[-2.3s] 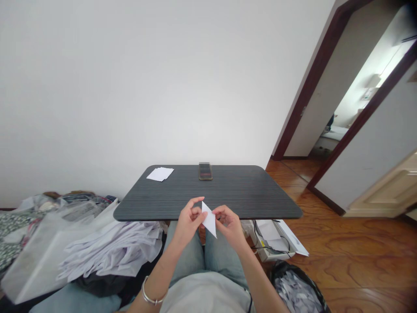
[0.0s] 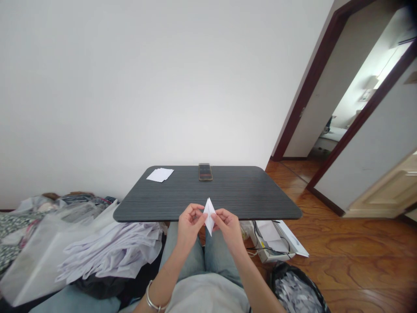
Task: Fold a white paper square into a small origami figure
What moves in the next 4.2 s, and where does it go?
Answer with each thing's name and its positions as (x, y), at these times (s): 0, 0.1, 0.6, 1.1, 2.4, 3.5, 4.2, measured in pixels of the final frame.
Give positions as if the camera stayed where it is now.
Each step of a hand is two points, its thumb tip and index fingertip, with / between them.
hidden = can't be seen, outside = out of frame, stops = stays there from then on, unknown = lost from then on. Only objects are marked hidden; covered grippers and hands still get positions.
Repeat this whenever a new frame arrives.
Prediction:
left hand: (208, 213)/(204, 210) (208, 214)/(205, 210) (209, 213)/(206, 207) (205, 210)/(204, 203) (206, 210)/(204, 208) (204, 214)/(203, 216) (205, 209)/(202, 218)
right hand: (212, 214)/(211, 217) (212, 214)/(212, 221) (212, 213)/(213, 222) (209, 220)/(208, 228) (214, 218)/(212, 232) stops

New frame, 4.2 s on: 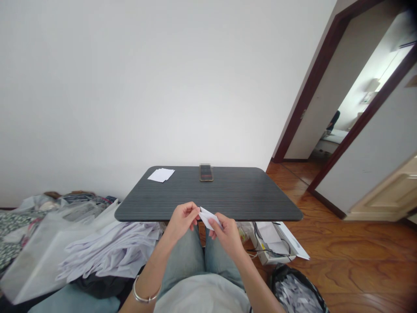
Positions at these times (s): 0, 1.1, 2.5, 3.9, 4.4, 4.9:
white folded origami paper: (209, 218) (208, 216) (199, 213) (205, 216) stops
left hand: (202, 208)/(199, 217) (204, 208)/(201, 212) (204, 211)/(200, 201) (205, 218)/(202, 198) (205, 214)/(203, 204) (205, 214)/(205, 209)

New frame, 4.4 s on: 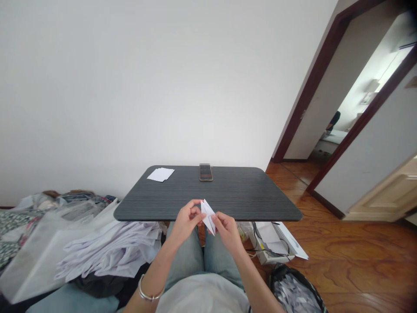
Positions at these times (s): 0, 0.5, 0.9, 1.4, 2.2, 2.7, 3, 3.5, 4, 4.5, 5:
white folded origami paper: (208, 217) (210, 217) (210, 216) (210, 215) (211, 214) (212, 210) (213, 209) (213, 210) (214, 215) (210, 213) (210, 211)
left hand: (207, 214)/(205, 204) (207, 214)/(207, 209) (207, 214)/(205, 209) (208, 212)/(204, 214) (207, 212)/(204, 215) (208, 210)/(205, 209) (214, 215)/(211, 211) (214, 211)/(214, 214) (213, 213)/(213, 218) (208, 212)/(207, 215) (208, 212)/(205, 210)
right hand: (212, 215)/(213, 228) (213, 213)/(216, 224) (217, 211)/(216, 224) (219, 213)/(215, 213) (217, 216)/(215, 207) (215, 215)/(213, 217) (215, 215)/(214, 218) (217, 212)/(215, 215) (217, 213)/(217, 219) (214, 215)/(213, 218) (214, 214)/(213, 218)

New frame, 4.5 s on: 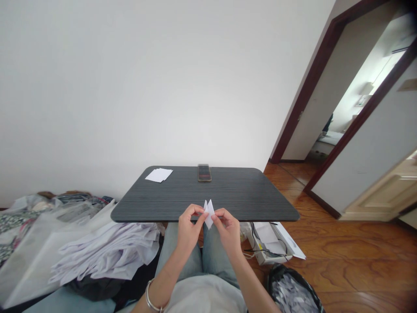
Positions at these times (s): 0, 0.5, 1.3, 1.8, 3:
left hand: (206, 213)/(206, 216) (207, 213)/(204, 211) (209, 212)/(207, 208) (209, 212)/(207, 205) (202, 215)/(210, 211)
right hand: (213, 216)/(212, 219) (213, 215)/(212, 219) (212, 214)/(213, 218) (212, 214)/(213, 219) (207, 224)/(208, 224)

